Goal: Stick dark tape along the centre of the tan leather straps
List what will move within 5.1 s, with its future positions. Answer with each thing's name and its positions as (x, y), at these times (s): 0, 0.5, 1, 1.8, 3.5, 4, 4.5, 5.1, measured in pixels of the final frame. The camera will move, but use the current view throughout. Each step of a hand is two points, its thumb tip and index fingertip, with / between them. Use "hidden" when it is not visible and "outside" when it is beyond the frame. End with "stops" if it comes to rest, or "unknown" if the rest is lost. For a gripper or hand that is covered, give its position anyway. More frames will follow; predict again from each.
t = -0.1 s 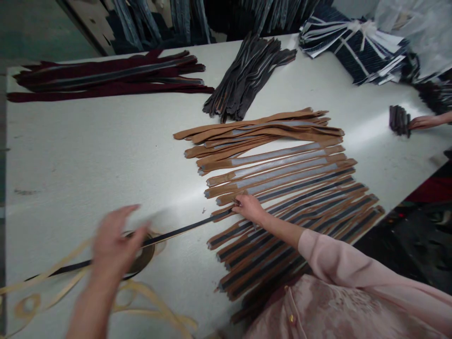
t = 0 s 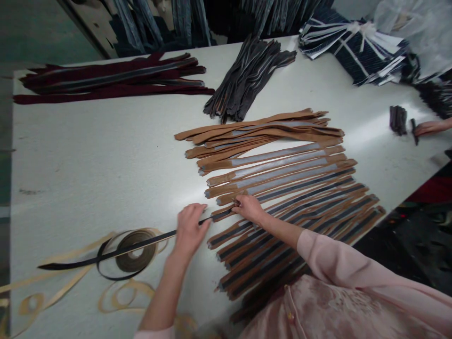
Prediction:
roll of dark tape: (136, 250) (137, 253) (136, 255) (123, 260) hidden hidden hidden hidden
small metal thread snips: (235, 202) (236, 202) (234, 203) (216, 210) hidden hidden hidden outside
tan leather strap: (286, 189) (289, 189) (288, 189) (289, 189) hidden hidden hidden (321, 194)
left hand: (204, 219)/(200, 207) (229, 215)/(228, 215) (197, 227)/(195, 229) (176, 235)/(173, 241) unknown
right hand: (234, 209)/(237, 206) (235, 206)/(237, 205) (233, 208)/(236, 204) (219, 219)/(221, 205) unknown

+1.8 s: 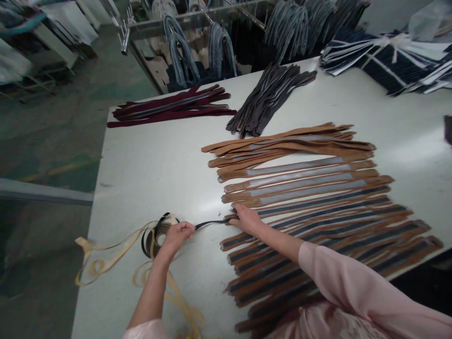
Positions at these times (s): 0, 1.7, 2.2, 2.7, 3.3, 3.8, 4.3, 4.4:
roll of dark tape: (160, 237) outside outside hidden outside (400, 214) hidden hidden
small metal thread snips: (232, 212) hidden hidden hidden outside outside (421, 165) (418, 165)
tan leather strap: (308, 202) hidden hidden hidden (286, 202) stops
tan leather strap: (311, 192) (311, 192) (311, 192) (311, 192) (311, 192) (311, 192) (295, 186) (293, 185)

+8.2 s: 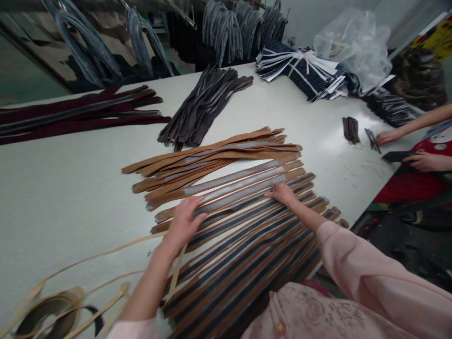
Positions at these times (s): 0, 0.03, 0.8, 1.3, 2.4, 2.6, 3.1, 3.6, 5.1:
roll of dark tape: (49, 317) (49, 317) (68, 319) (62, 327) (43, 338) outside outside (54, 334) outside
small metal thread snips: (273, 188) (273, 188) (273, 187) (273, 186) (271, 187) (261, 190) (263, 189) (263, 186) (224, 203)
left hand: (216, 213)/(217, 199) (216, 213)/(217, 199) (229, 210)/(228, 212) (224, 216)/(222, 215) (190, 228)/(188, 232) (189, 227)/(188, 232) (194, 208)/(190, 214) (188, 224)/(188, 229) (162, 245)/(162, 250)
right hand: (266, 194)/(274, 194) (266, 194)/(274, 193) (266, 193)/(274, 192) (266, 193)/(274, 192) (266, 192)/(273, 191) (262, 194)/(264, 193) (261, 199)/(263, 194) (259, 195)/(262, 190) (222, 213)/(225, 206)

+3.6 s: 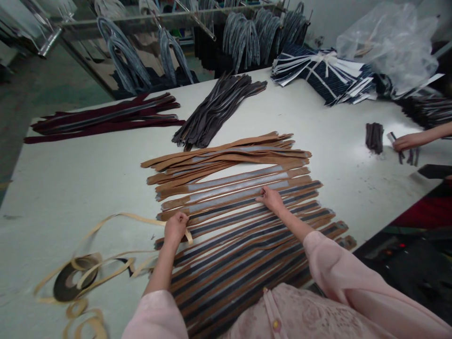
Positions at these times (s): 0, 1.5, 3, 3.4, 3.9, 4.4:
roll of dark tape: (76, 279) (58, 285) (65, 288) (66, 287) (62, 285) (59, 285)
small metal thread snips: (263, 190) (222, 202) (175, 220) (176, 220) (173, 220) (171, 221)
tan leather strap: (239, 206) (230, 212) (214, 216) (216, 216) (219, 215) (226, 212)
left hand: (187, 217)/(187, 221) (163, 231)/(163, 236) (73, 265)/(71, 268) (70, 261)/(62, 256) (157, 238)/(157, 236) (154, 240)/(155, 239)
right hand: (257, 199)/(262, 195) (219, 212)/(222, 205) (174, 228)/(176, 224) (169, 230)/(178, 221) stops

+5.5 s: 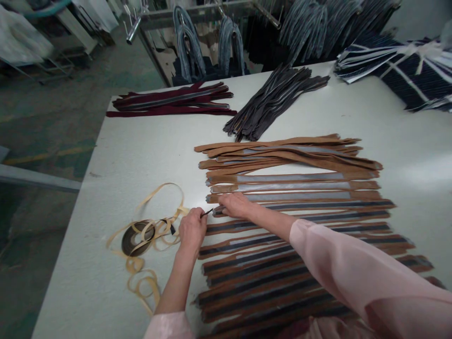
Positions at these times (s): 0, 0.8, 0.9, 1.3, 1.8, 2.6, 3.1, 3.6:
roll of dark tape: (138, 238) (166, 244) (168, 246) (170, 238) (174, 241) (238, 254) hidden hidden
small metal thread snips: (218, 207) hidden hidden hidden hidden (390, 195) (396, 200) (377, 191)
tan leather strap: (299, 218) (287, 240) (290, 237) (281, 234) stops
tan leather strap: (305, 206) (280, 228) (285, 227) stops
tan leather strap: (295, 197) (295, 197) (295, 197) (291, 192) (296, 208) (318, 209) (287, 206) (285, 202)
tan leather strap: (295, 186) (295, 186) (295, 186) (292, 182) (289, 195) (274, 194) stops
tan leather strap: (292, 177) (292, 177) (292, 177) (290, 173) (285, 186) (271, 185) stops
left hand: (205, 217)/(205, 218) (252, 246)/(251, 248) (253, 237)/(251, 240) (263, 188)/(262, 189) (265, 201)/(261, 203) (313, 221)/(304, 227) (293, 215)/(281, 220) (278, 207)/(271, 210)
right hand: (223, 212)/(221, 206) (351, 234)/(344, 232) (351, 228)/(345, 229) (342, 183)/(335, 174) (340, 193)/(333, 185) (384, 203)/(383, 208) (398, 201)/(391, 203) (380, 194)/(375, 196)

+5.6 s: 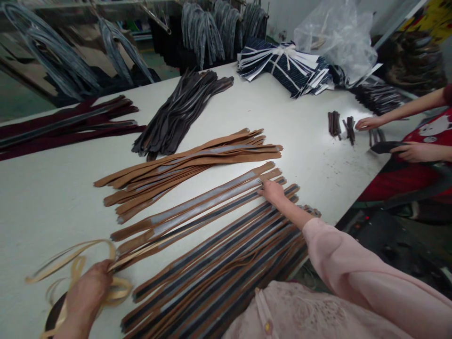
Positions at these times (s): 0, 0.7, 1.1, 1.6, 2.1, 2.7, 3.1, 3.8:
roll of dark tape: (59, 315) (53, 318) (50, 319) (50, 319) (61, 312) (55, 319) (54, 321) (42, 317)
small metal thread snips: (261, 183) (232, 202) (230, 202) (229, 200) (230, 199) (231, 198) (195, 224) (197, 222)
tan leather strap: (205, 218) (205, 221) (206, 221) (210, 219) (213, 217) (217, 215) stops
right hand: (257, 191)/(263, 188) (227, 209)/(234, 207) (224, 210)/(234, 207) (226, 210)/(233, 206) (230, 206)/(233, 205) (232, 206)/(236, 203) (200, 227)/(203, 225) (192, 232)/(201, 228)

